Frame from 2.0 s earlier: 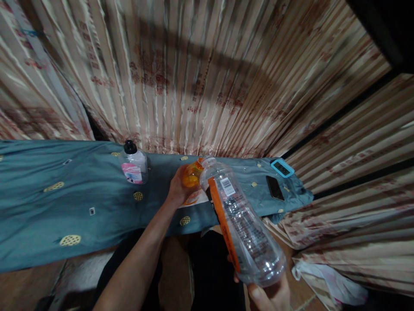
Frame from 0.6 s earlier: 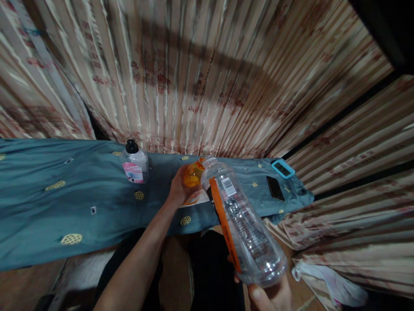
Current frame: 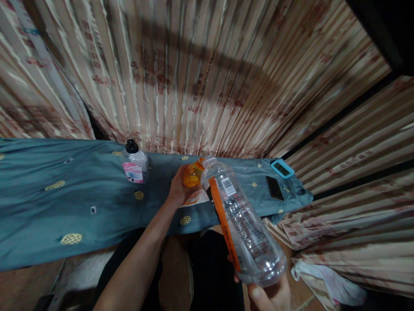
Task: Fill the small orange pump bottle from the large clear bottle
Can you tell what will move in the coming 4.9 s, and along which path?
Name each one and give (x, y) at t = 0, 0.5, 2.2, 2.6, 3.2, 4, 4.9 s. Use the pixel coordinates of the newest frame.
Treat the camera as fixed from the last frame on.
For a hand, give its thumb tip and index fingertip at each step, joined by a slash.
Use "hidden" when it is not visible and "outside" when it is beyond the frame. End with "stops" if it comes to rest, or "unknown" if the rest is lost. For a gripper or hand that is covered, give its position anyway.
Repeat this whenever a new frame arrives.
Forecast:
left hand: (201, 185)/(192, 168) (202, 185)/(193, 168) (202, 184)/(192, 168) (193, 171)/(194, 170) (201, 184)/(192, 168) stops
right hand: (249, 275)/(254, 245) (251, 278)/(254, 243) (250, 277)/(261, 237) (250, 278)/(259, 241) (250, 276)/(259, 237) (247, 269)/(258, 238) (240, 269)/(259, 233)

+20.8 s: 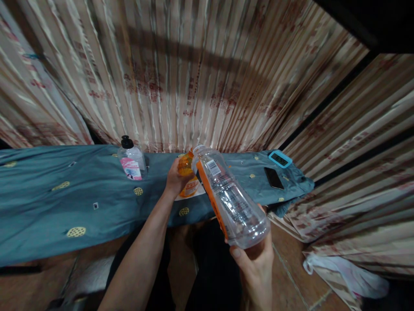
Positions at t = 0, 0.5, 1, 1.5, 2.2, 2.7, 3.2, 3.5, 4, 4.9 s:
right hand: (228, 241)/(255, 206) (230, 242)/(257, 209) (230, 238)/(256, 206) (230, 233)/(258, 205) (229, 232)/(258, 203) (228, 235)/(256, 205) (230, 231)/(257, 204) stops

